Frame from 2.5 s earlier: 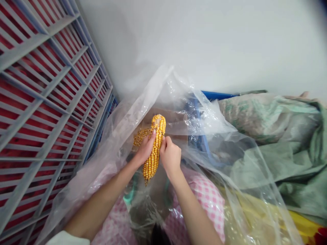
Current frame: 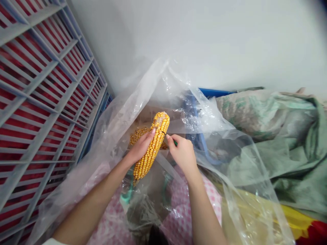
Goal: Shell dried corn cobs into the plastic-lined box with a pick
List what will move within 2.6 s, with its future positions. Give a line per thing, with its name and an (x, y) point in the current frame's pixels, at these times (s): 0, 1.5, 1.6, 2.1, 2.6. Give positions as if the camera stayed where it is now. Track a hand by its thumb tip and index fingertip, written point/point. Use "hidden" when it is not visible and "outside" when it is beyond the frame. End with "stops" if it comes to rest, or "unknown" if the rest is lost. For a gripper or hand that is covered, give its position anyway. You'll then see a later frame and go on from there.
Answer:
green-handled metal pick: (173, 141) (170, 130) (169, 133) (165, 135) (167, 140)
left hand: (157, 131)/(161, 140) (149, 127)/(158, 132) (150, 127)/(159, 131) (146, 124)/(155, 130) (149, 125)/(155, 131)
right hand: (170, 136)/(170, 146) (168, 129)/(168, 132) (166, 130)/(167, 135) (166, 137)/(166, 143) (164, 137)/(163, 147)

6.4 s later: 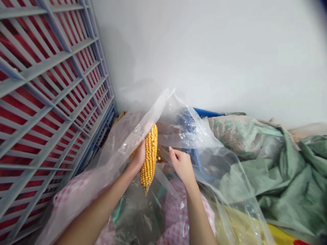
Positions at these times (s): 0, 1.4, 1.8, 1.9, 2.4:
green-handled metal pick: (168, 149) (170, 155) (168, 155) (167, 157) (162, 156)
right hand: (169, 149)/(171, 163) (171, 152)/(174, 165) (170, 153)/(173, 167) (170, 154)/(172, 167) (164, 155)/(166, 166)

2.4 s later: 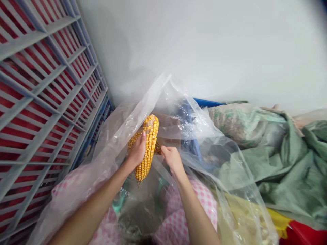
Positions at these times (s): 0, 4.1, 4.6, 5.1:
dried yellow corn cob: (148, 148) (148, 156) (146, 153) hidden
green-handled metal pick: (159, 148) (163, 151) (158, 147) (174, 144)
left hand: (144, 132)/(150, 134) (149, 138)/(156, 147) (143, 134)/(155, 140) unknown
right hand: (162, 147)/(164, 157) (165, 150)/(171, 159) (160, 145)/(162, 157) (172, 142)/(176, 152)

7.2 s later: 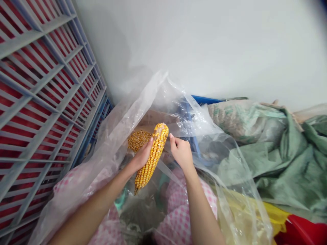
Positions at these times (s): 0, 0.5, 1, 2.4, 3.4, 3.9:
dried yellow corn cob: hidden (150, 157) (148, 154) (153, 160) (160, 164) (153, 166)
green-handled metal pick: (169, 137) (174, 135) (182, 136) (182, 133) (180, 125) (171, 133)
right hand: (171, 136)/(172, 149) (174, 133)/(179, 147) (180, 134)/(182, 147) (181, 134)/(183, 147) (179, 125)/(172, 129) (164, 129)/(164, 133)

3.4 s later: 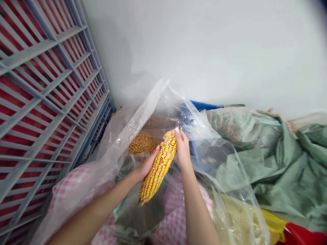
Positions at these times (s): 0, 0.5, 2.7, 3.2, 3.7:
dried yellow corn cob: (159, 167) (152, 169) (152, 166) (150, 164) hidden
green-handled metal pick: (179, 129) (171, 138) (165, 142) (163, 141) hidden
left hand: (159, 147)/(170, 159) (158, 148)/(162, 151) (147, 141)/(157, 144) (145, 140)/(152, 141) unknown
right hand: (178, 130)/(172, 134) (164, 133)/(164, 137) (158, 137)/(158, 138) (153, 139)/(157, 139) (185, 137)/(183, 141)

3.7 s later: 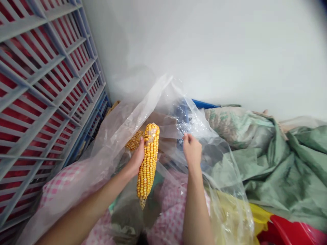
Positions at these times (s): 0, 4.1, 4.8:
right hand: (185, 135)/(183, 139) (159, 131)/(154, 130) (153, 134)/(156, 129)

